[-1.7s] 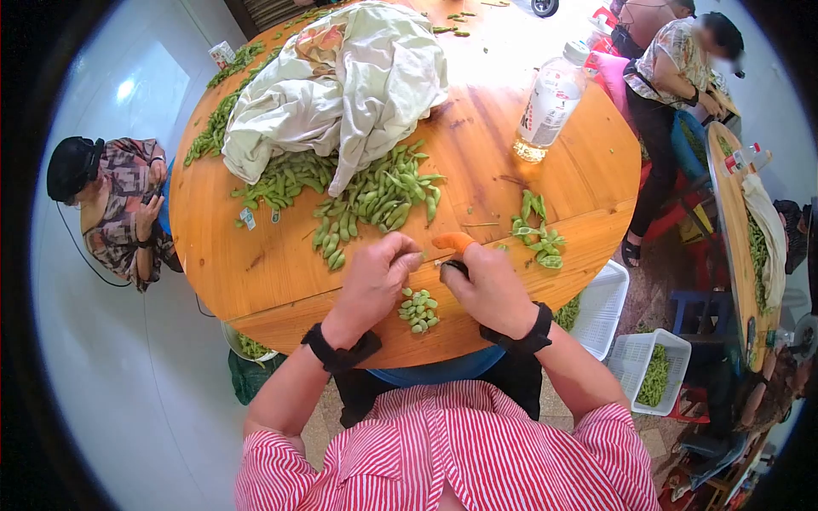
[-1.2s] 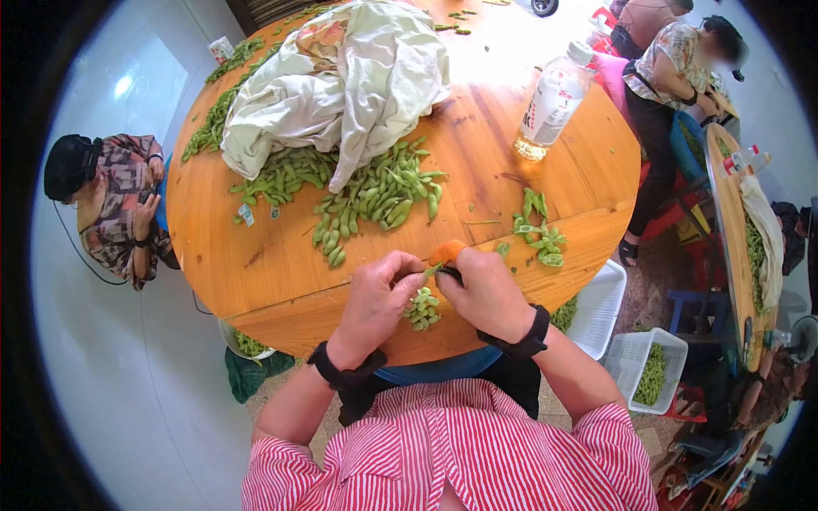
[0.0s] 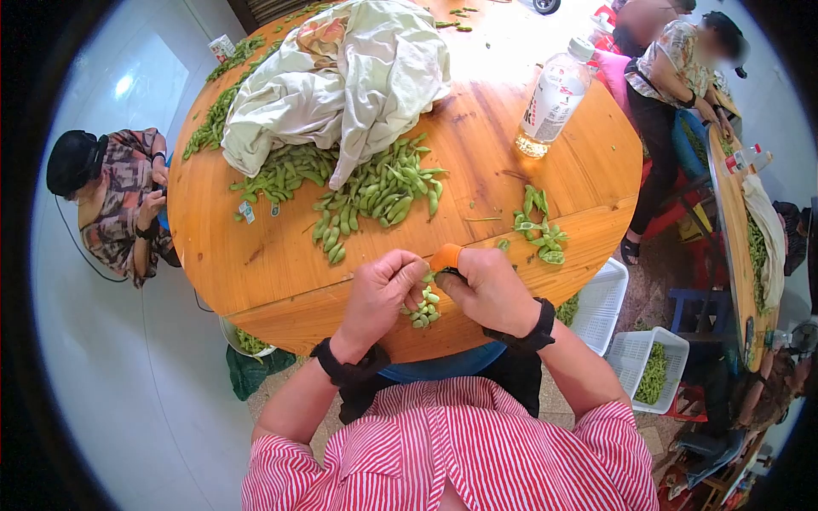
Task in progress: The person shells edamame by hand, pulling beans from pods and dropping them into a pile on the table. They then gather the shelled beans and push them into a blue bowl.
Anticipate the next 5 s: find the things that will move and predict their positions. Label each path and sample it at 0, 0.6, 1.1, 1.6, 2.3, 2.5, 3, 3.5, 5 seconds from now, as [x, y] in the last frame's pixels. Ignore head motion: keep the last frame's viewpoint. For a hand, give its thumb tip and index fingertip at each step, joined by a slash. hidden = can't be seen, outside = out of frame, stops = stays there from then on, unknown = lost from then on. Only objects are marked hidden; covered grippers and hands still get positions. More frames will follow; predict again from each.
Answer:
green edamame pod: [433, 201] [433, 201] [433, 201] [442, 212] [435, 257] [434, 263] [428, 271] [425, 266] [485, 247]
left hand: [423, 265]/[425, 272] [425, 268]/[427, 258] [434, 239]/[423, 234] [430, 223]/[419, 218] [433, 272]/[429, 265] [428, 273]/[421, 268] [430, 287]/[423, 276] [422, 275]/[415, 271] [429, 287]/[431, 276]
right hand: [443, 278]/[441, 268] [443, 269]/[449, 262] [520, 242]/[521, 235] [498, 248]/[499, 240] [445, 264]/[440, 264] [447, 263]/[453, 263] [441, 272]/[438, 267] [435, 270]/[440, 264] [494, 244]/[503, 247]

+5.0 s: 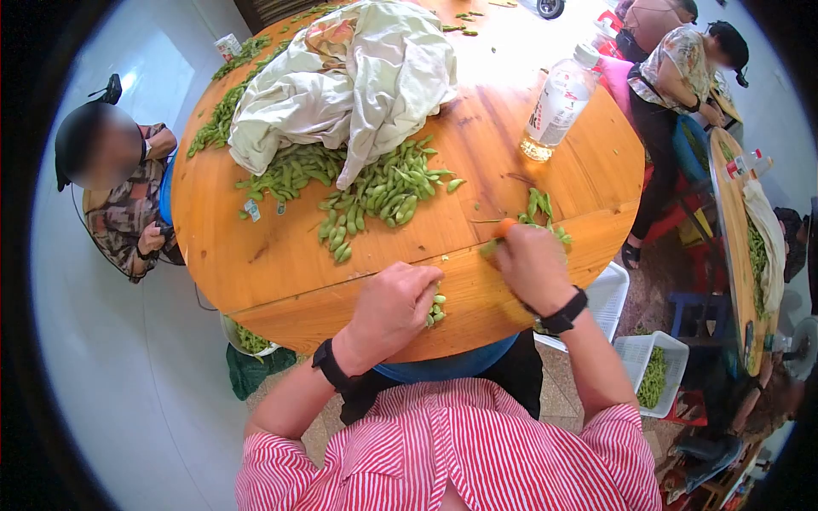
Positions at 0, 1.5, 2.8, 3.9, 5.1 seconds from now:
green edamame pod: [489, 248] [517, 231] stops
green edamame pod: hidden [434, 255] [437, 262] [433, 258] [419, 266]
left hand: [435, 287]/[436, 275] [429, 262]/[425, 261] [427, 276]/[426, 262] [418, 264]/[419, 261] [408, 256]/[415, 276]
right hand: [499, 246]/[507, 248] [442, 264]/[436, 264] [442, 267]/[438, 269] [437, 264]/[434, 266] [426, 272]/[422, 277]

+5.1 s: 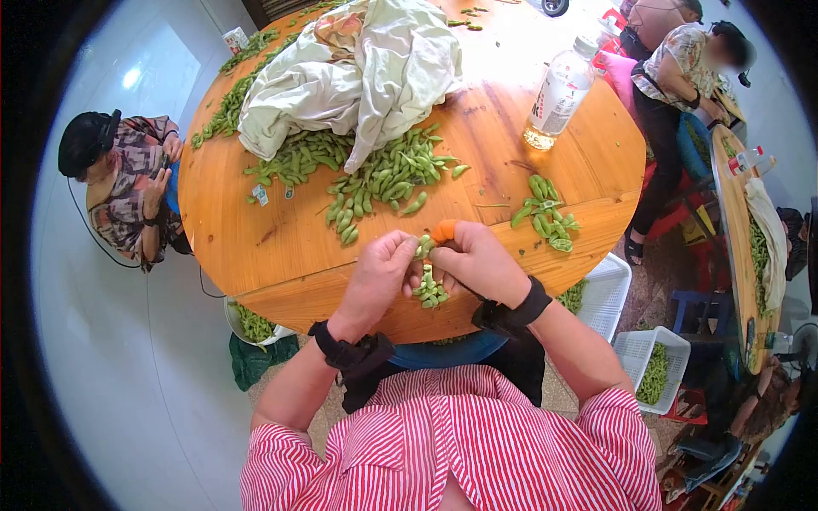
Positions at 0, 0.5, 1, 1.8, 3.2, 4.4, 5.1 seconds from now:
green edamame pod: [415, 204] [415, 204] [415, 204] [415, 204] [419, 203] [442, 247] [441, 249]
left hand: [414, 236]/[421, 255] [415, 239]/[422, 257] [418, 240]/[420, 260] [419, 252]/[424, 246] [417, 215]/[409, 203] [436, 259]/[431, 251] [431, 260]/[433, 259]
right hand: [431, 252]/[427, 257] [424, 252]/[441, 248] [430, 247]/[440, 242] [437, 252]/[440, 248] [540, 215]/[544, 208] [456, 251]/[452, 253] [447, 253]/[441, 257]

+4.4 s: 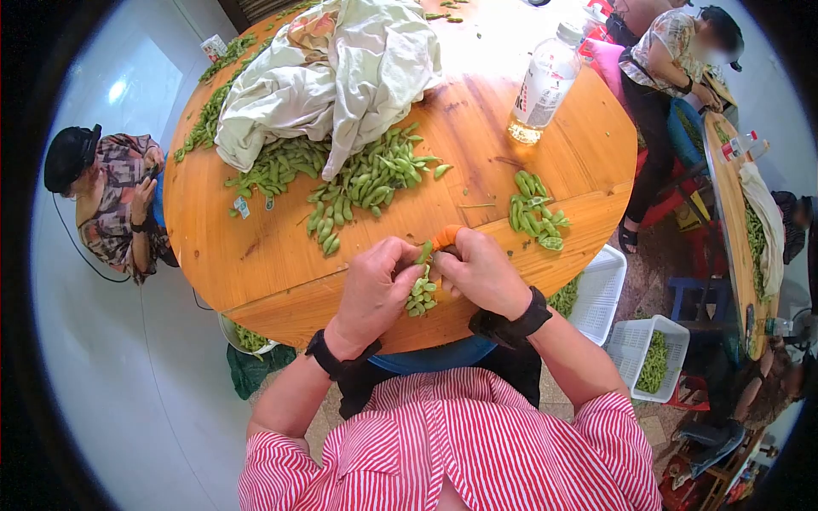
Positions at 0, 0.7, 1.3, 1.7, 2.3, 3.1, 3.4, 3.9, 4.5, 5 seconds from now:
green edamame pod: [424, 253] [423, 256] [417, 258] [411, 258] [421, 257] [411, 259] [488, 219] hidden hidden hidden
left hand: [419, 267]/[413, 258] [413, 268]/[415, 267] [406, 251]/[409, 262] [400, 244]/[407, 266] [414, 248]/[414, 260] [404, 266]/[413, 255] [399, 270]/[404, 263] [420, 235]/[418, 229] [378, 207]/[374, 190] [376, 212]/[372, 200]
right hand: [439, 256]/[436, 259] [430, 260]/[424, 264] [429, 260]/[424, 263] [425, 262]/[418, 259] [429, 252]/[438, 251] [426, 255]/[436, 256] [504, 217]/[510, 220] [503, 222]/[505, 215] [493, 252]/[489, 243] [472, 262]/[465, 252]

